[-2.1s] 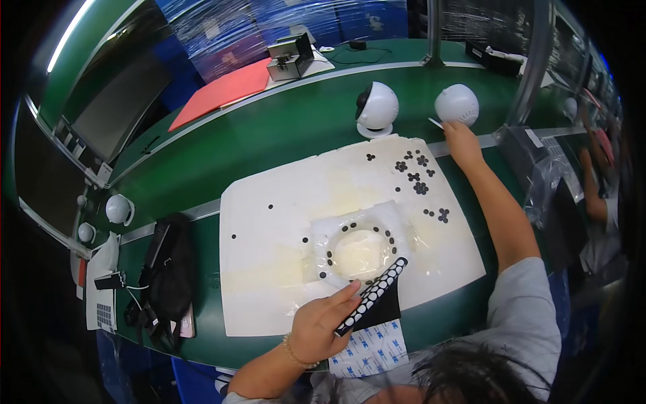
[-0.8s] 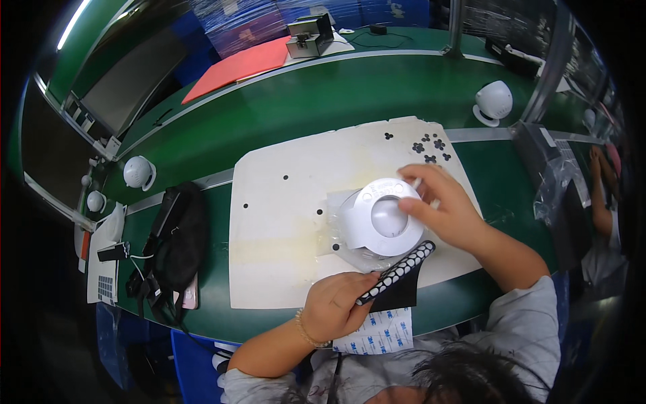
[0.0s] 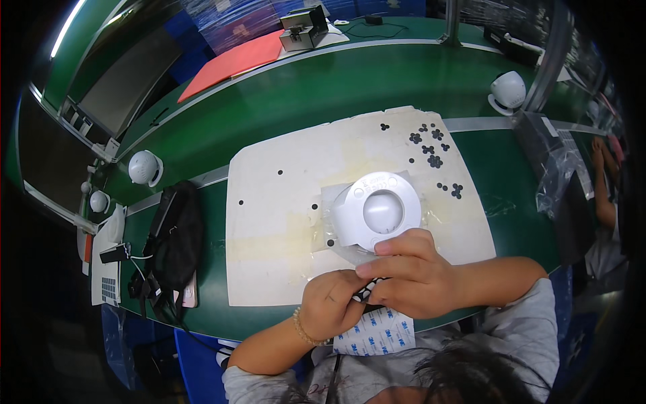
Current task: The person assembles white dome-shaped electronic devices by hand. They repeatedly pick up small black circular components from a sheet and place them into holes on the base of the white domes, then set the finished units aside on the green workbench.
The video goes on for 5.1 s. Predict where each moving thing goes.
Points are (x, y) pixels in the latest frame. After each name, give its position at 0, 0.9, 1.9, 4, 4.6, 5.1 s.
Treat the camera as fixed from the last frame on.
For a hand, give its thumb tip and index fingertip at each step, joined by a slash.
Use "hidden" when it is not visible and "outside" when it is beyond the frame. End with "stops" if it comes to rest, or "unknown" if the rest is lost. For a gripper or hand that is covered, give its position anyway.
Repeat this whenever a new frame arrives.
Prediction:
white dome device: (376, 213) (376, 213) (380, 216) (400, 203) (401, 200) (404, 199)
black sheet of adhesive pads: (371, 293) (387, 279) (394, 279) (410, 268) (410, 268) (422, 256)
left hand: (359, 291)/(366, 275) (368, 292)/(359, 285) (367, 293)/(369, 278) (393, 269)/(389, 255) (397, 264)/(387, 252) (402, 260)/(392, 248)
right hand: (379, 296)/(377, 293) (399, 317)/(396, 321) (410, 199)/(399, 178) (422, 245)/(417, 227) (434, 250)/(435, 244) (446, 208)/(446, 205)

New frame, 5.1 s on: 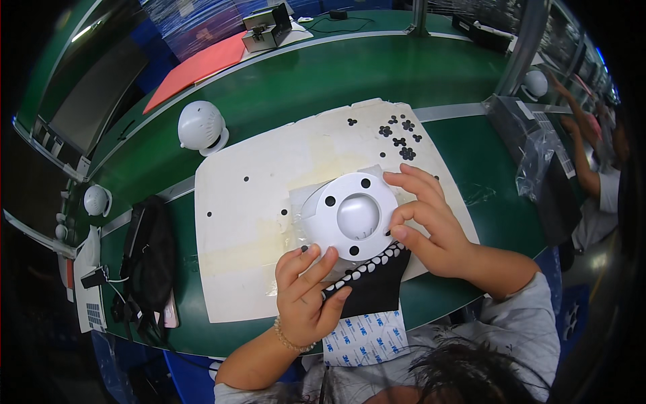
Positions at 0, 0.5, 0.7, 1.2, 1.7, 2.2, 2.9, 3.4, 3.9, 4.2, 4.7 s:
white dome device: (350, 216) (355, 213) (358, 214) (365, 65) (486, 57) stops
white dome device: (202, 127) (202, 127) (202, 127) (202, 127) (209, 114) (269, 142) (332, 215) stops
black sheet of adhesive pads: (369, 283) (372, 280) (374, 281) (364, 291) (362, 297) (359, 303) (334, 294) (331, 289) stops
left hand: (347, 288)/(335, 275) (351, 285)/(337, 278) (353, 283)/(339, 278) (347, 301)/(342, 284) (348, 313)/(359, 289) (329, 319)/(352, 296) (326, 294)/(319, 271) (316, 293)/(310, 286) (309, 290)/(298, 281) (318, 294)/(307, 285) (324, 297)/(319, 286)
right hand: (397, 232)/(398, 228) (410, 238)/(411, 221) (392, 224)/(383, 208) (403, 93)/(399, 85) (263, 142)/(260, 125) (328, 96)/(327, 103) (370, 282)/(363, 251) (371, 274)/(366, 267) (383, 271)/(374, 268) (371, 283)/(361, 275) (359, 299)/(341, 288)

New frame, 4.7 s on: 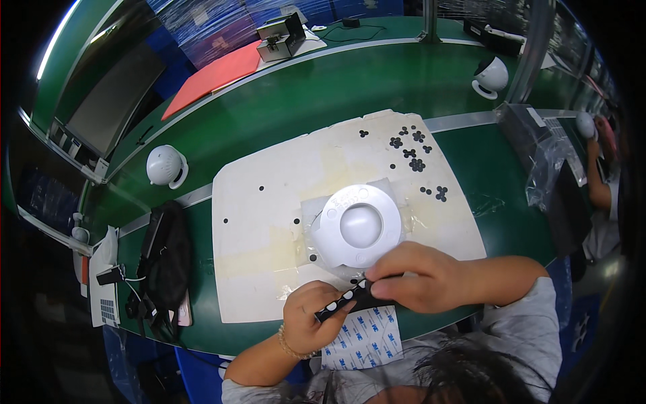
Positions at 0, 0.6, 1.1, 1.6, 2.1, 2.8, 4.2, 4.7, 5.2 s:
white dome device: (358, 226) (360, 231) (360, 231) (351, 235) (348, 231) (357, 230) (362, 229) (363, 230) (436, 77)
black sheet of adhesive pads: (356, 296) (373, 289) (376, 290) (373, 293) (370, 295) (371, 294) (378, 285) (378, 286) (383, 290)
left hand: (348, 306)/(343, 295) (343, 307)/(355, 292) (344, 307)/(357, 292) (347, 306)/(358, 290) (346, 307)/(359, 289) (352, 300)/(357, 288) (353, 299)/(354, 290) (354, 300)/(355, 289) (356, 312)/(366, 290)
right hand: (381, 305)/(365, 294) (388, 199)/(371, 147) (389, 210)/(368, 178) (359, 226)/(342, 178) (370, 238)/(352, 227) (382, 264)/(383, 260) (406, 240)/(406, 232) (398, 238)/(389, 225) (425, 108)/(430, 107)

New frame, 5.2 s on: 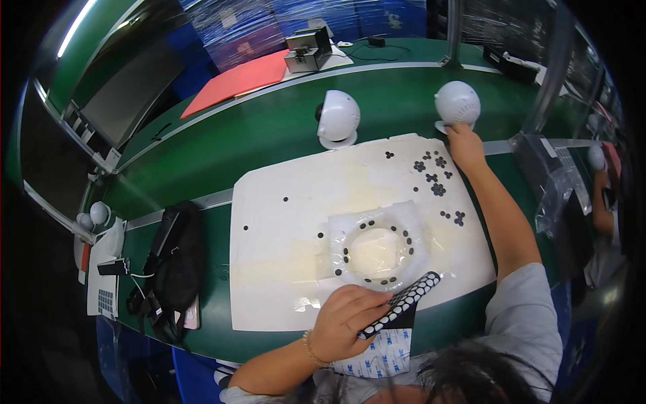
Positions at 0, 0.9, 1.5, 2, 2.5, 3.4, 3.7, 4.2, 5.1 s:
white dome device: (457, 105) (549, 135) stops
white dome device: (338, 118) (371, 156) (388, 247) (388, 247) (388, 247) (391, 250) (391, 250) (392, 249) (385, 250)
black sheet of adhesive pads: (401, 307) (405, 304) (392, 315) (385, 312) (380, 318) (406, 309) stops
left hand: (373, 327)/(386, 306) (378, 322)/(388, 301) (374, 317)/(380, 301) (372, 314)/(371, 305) (372, 318)/(369, 309) (382, 327)/(367, 320) (384, 329)/(369, 321) (386, 327)/(370, 321) (384, 322)/(377, 310)
right hand: (445, 134)/(450, 134) (388, 132)/(387, 134) (411, 308)/(413, 285) (403, 324)/(399, 320) (398, 326)/(388, 324) (415, 224)/(413, 175) (414, 228)/(409, 183) (402, 240)/(395, 196) (409, 268)/(404, 256)

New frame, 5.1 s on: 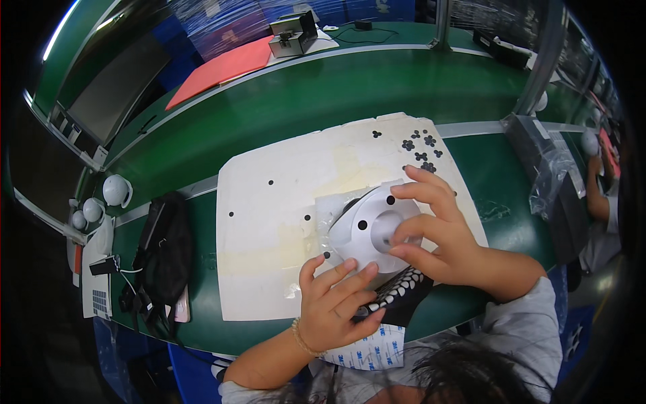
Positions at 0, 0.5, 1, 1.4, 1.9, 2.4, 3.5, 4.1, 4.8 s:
white dome device: (373, 230) (378, 229) (380, 228) (385, 229) (383, 229) (388, 227) (515, 88) stops
black sheet of adhesive pads: (400, 296) (393, 295) (389, 297) (389, 296) (398, 287) (399, 284) (351, 276) (364, 282) (359, 278)
left hand: (376, 308)/(368, 295) (371, 300)/(359, 297) (372, 298)/(363, 286) (371, 296)/(360, 290) (371, 297)/(362, 287) (371, 297)/(362, 288) (325, 265)/(325, 256) (340, 287)/(341, 268) (337, 285)/(340, 270)
right hand: (400, 249)/(394, 237) (398, 264)/(401, 259) (401, 280)/(406, 264) (397, 296)/(400, 284) (420, 242)/(420, 236) (425, 239)/(427, 216) (381, 273)/(369, 229) (381, 270)/(370, 257) (382, 266)/(376, 252)

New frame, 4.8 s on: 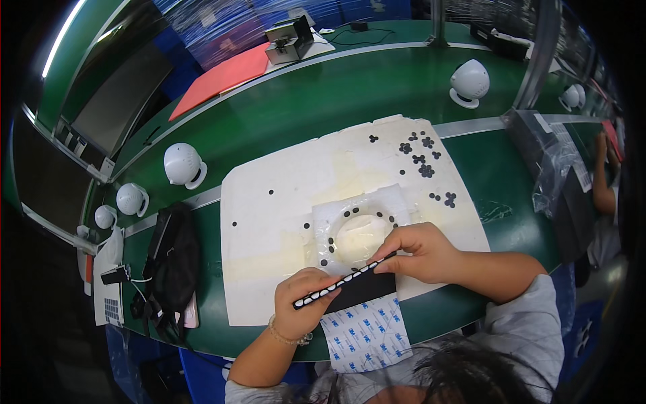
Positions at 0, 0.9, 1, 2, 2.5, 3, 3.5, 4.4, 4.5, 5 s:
white dome device: (185, 165) (185, 165) (185, 165) (357, 234) (362, 234) (362, 234) (362, 234) (365, 235) stops
black sheet of adhesive pads: (357, 285) (342, 296) (331, 307) (362, 314) (348, 298) (348, 305) (347, 306) (372, 305) (373, 303) hidden
left hand: (336, 291)/(338, 277) (314, 288)/(314, 277) (303, 295)/(304, 284) (343, 309)/(343, 296) (323, 297)/(320, 286) (328, 299)/(324, 289) (330, 300)/(327, 292) (347, 314)/(351, 298) (349, 316)/(356, 299) unknown
right hand: (379, 272)/(373, 259) (325, 209)/(312, 193) (274, 203)/(272, 189) (376, 199)/(372, 195) (390, 274)/(388, 263) (385, 285)/(364, 280) (379, 282)/(359, 270) (399, 214)/(402, 148) (397, 208)/(398, 141) (397, 210)/(394, 151)

